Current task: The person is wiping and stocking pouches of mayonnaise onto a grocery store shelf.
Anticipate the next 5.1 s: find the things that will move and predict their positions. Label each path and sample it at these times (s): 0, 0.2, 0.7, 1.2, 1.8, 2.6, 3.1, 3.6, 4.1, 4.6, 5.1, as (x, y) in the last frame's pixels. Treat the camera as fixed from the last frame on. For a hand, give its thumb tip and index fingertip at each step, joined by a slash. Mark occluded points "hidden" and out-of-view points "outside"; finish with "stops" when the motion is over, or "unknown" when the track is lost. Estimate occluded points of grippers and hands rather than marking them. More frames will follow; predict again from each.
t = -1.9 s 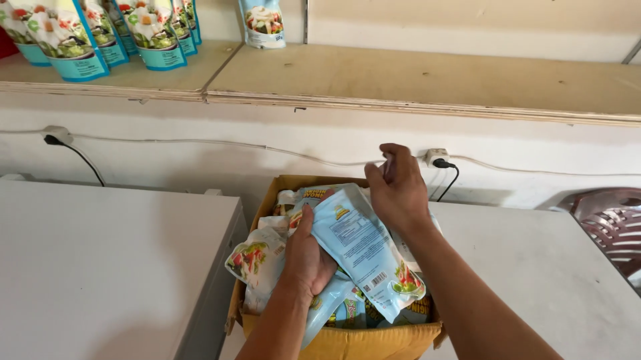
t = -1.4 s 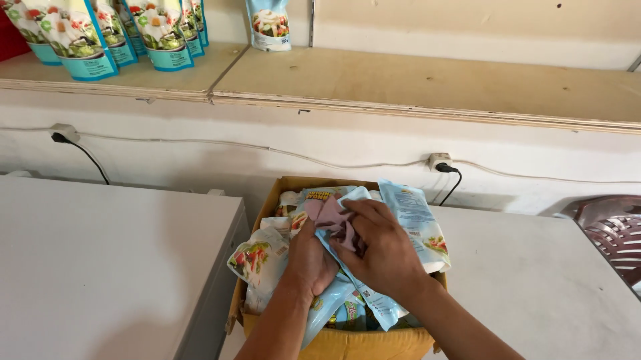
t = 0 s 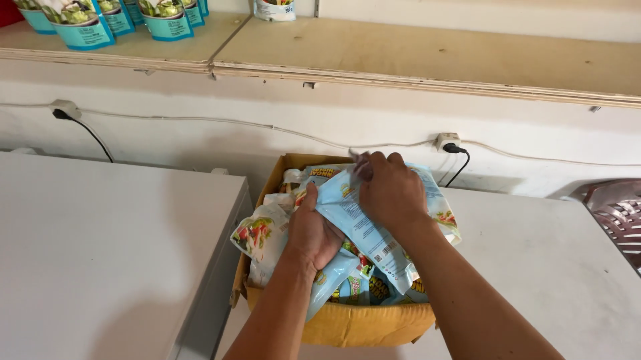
light blue mayonnaise pouch: (363, 230) (352, 210) (357, 213) (342, 192) (330, 223) (314, 217) (318, 217) (322, 215) (338, 216) stops
pink wiping cloth: (360, 168) (324, 207) (386, 192) (387, 183) (349, 173) (345, 155) (374, 181) (399, 209) (423, 185) (426, 199) (419, 200)
left hand: (310, 184)/(342, 180) (312, 186)/(338, 182) (297, 189)/(324, 168) (261, 182)/(317, 153) (278, 178)/(326, 157) (303, 189)/(348, 178) (307, 184)/(358, 180) (305, 184)/(368, 187) (308, 178)/(381, 178) (309, 179)/(373, 178) (307, 180)/(362, 180)
right hand: (365, 190)/(362, 168) (341, 222)/(316, 196) (383, 203)/(378, 193) (378, 220)/(386, 185) (362, 195)/(355, 165) (359, 197)/(348, 161) (391, 185)/(373, 175) (370, 174)/(369, 177) (387, 166)/(393, 172) (394, 183)/(394, 177) (393, 175)/(393, 179)

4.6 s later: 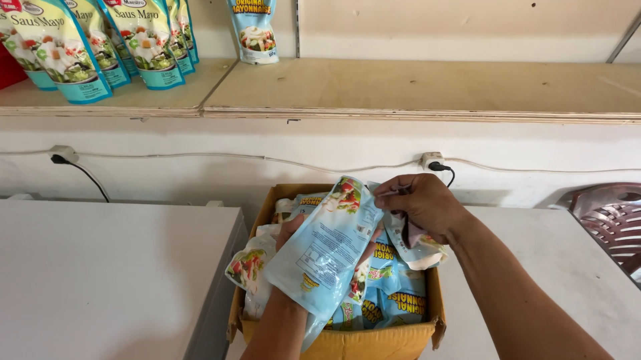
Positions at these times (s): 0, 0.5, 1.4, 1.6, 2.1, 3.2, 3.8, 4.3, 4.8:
light blue mayonnaise pouch: (327, 246) (328, 246) (339, 251) (336, 242) (328, 243) (332, 260) (340, 225) (352, 256) (373, 252)
pink wiping cloth: (409, 222) (402, 223) (395, 181) (400, 194) (374, 179) (325, 195) (326, 211) (361, 180) (364, 173)
left hand: (294, 210)/(355, 205) (292, 211)/(346, 207) (292, 209)/(340, 207) (300, 210)/(346, 207) (319, 222)/(360, 231) (310, 192)/(343, 193) (309, 190)/(331, 197) (330, 195)/(358, 200) (370, 208)/(382, 217)
right hand: (377, 208)/(377, 202) (376, 200)/(377, 203) (415, 188)/(401, 170) (380, 195)/(384, 197) (353, 185)/(353, 180) (338, 227)/(321, 198) (345, 256)/(328, 228) (367, 225)/(356, 190) (373, 189)/(373, 175)

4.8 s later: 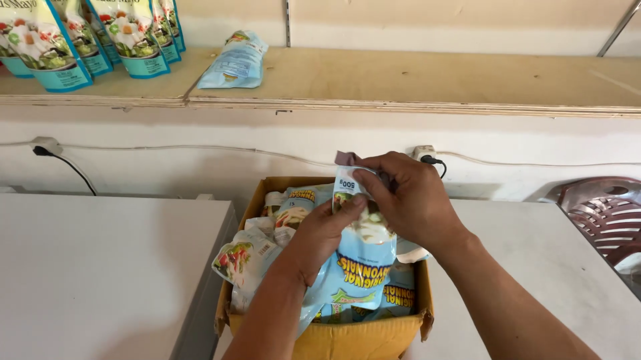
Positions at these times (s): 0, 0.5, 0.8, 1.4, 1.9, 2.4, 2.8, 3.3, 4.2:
light blue mayonnaise pouch: (361, 240) (354, 197) (344, 174) (343, 179) (317, 159) (301, 112) (272, 22) (293, 12) (287, 34)
pink wiping cloth: (353, 163) (409, 231) (393, 214) (390, 178) (355, 144) (363, 134) (296, 120) (303, 89) (303, 101)
left hand: (359, 198)/(371, 207) (317, 198)/(330, 199) (335, 142)/(336, 142) (319, 149)/(324, 141) (303, 158)/(327, 149) (308, 123)/(311, 116) (270, 23)/(279, 24) (221, 78)/(221, 65) (214, 90)/(225, 66)
right hand: (362, 178)/(362, 165) (418, 158)/(412, 181) (384, 177)/(390, 191) (368, 134)/(378, 153) (338, 91)/(332, 104) (336, 72)/(333, 84) (263, 88)/(270, 78) (277, 46)/(285, 48) (273, 65)/(286, 68)

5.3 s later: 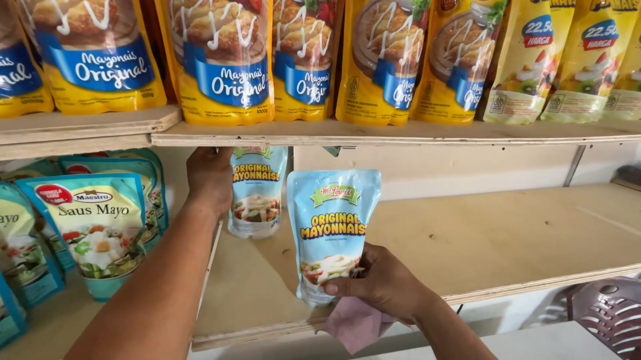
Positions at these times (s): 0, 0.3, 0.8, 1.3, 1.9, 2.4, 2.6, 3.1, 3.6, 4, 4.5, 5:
light blue mayonnaise pouch: (333, 235) (331, 233) (332, 231) (327, 233) (254, 198) (248, 190) stops
pink wiping cloth: (358, 323) (357, 321) (357, 319) (353, 321) (270, 266) (262, 255) (263, 254) (286, 257) (284, 253) stops
left hand: (233, 138)/(233, 139) (251, 172)/(246, 163) (262, 213)/(257, 195) (261, 204)/(250, 189) (241, 249)/(235, 223) (240, 235)/(234, 216) (241, 236)/(235, 217) (244, 240)/(239, 219) (247, 238)/(233, 220) (249, 241)/(236, 218) (251, 243)/(239, 222) (251, 242)/(246, 218)
right hand: (328, 289)/(323, 261) (329, 288)/(323, 262) (329, 285)/(325, 260) (322, 288)/(321, 261) (249, 243)/(248, 227) (252, 234)/(261, 218) (254, 233)/(261, 220) (263, 244)/(275, 222) (270, 235)/(271, 227) (266, 234)/(268, 228) (265, 237)/(262, 221) (267, 234)/(264, 220)

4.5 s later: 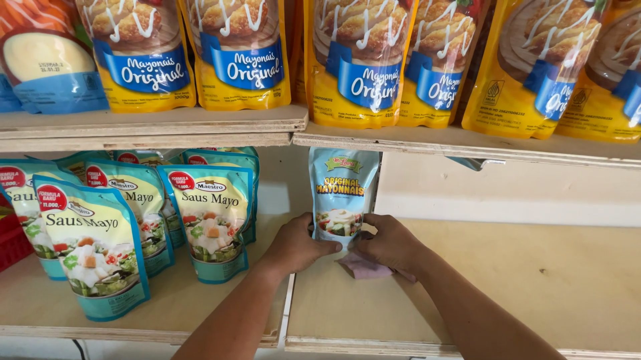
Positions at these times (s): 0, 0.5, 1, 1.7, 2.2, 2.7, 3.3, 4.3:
pink wiping cloth: (370, 266) (369, 263) (396, 269) outside outside outside outside outside
left hand: (338, 249)/(325, 226) (340, 248)/(334, 223) (331, 261)/(309, 245) outside outside outside outside outside
right hand: (354, 246)/(350, 228) (356, 243)/(350, 227) (397, 248)/(397, 256) outside outside outside outside outside

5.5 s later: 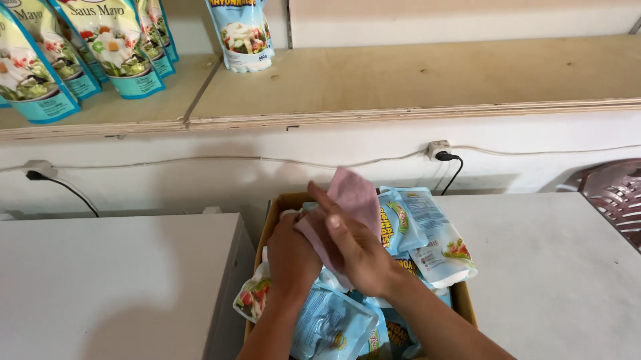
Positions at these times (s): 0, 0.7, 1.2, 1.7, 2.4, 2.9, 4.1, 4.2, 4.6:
pink wiping cloth: (346, 212) (343, 232) (384, 196) (383, 203) (348, 227) (325, 220) (344, 243) (344, 237) (352, 219)
light blue mayonnaise pouch: (369, 230) (340, 235) (341, 233) (375, 217) (350, 229) (348, 229) (351, 232) (352, 228) (348, 225)
left hand: (314, 219)/(308, 220) (287, 214)/(292, 220) (289, 210)/(296, 229) (224, 193)/(242, 208) (312, 228)/(318, 236) (307, 230)/(315, 233) (313, 229)/(308, 255) (311, 229)/(308, 250) (308, 230)/(318, 245)
right hand: (335, 222)/(319, 186) (350, 208)/(355, 184) (348, 209)/(354, 197) (349, 208)/(346, 197) (348, 238)/(346, 222) (333, 216)/(327, 194) (332, 236)/(341, 204) (339, 234)/(342, 206) (338, 228)/(344, 193)

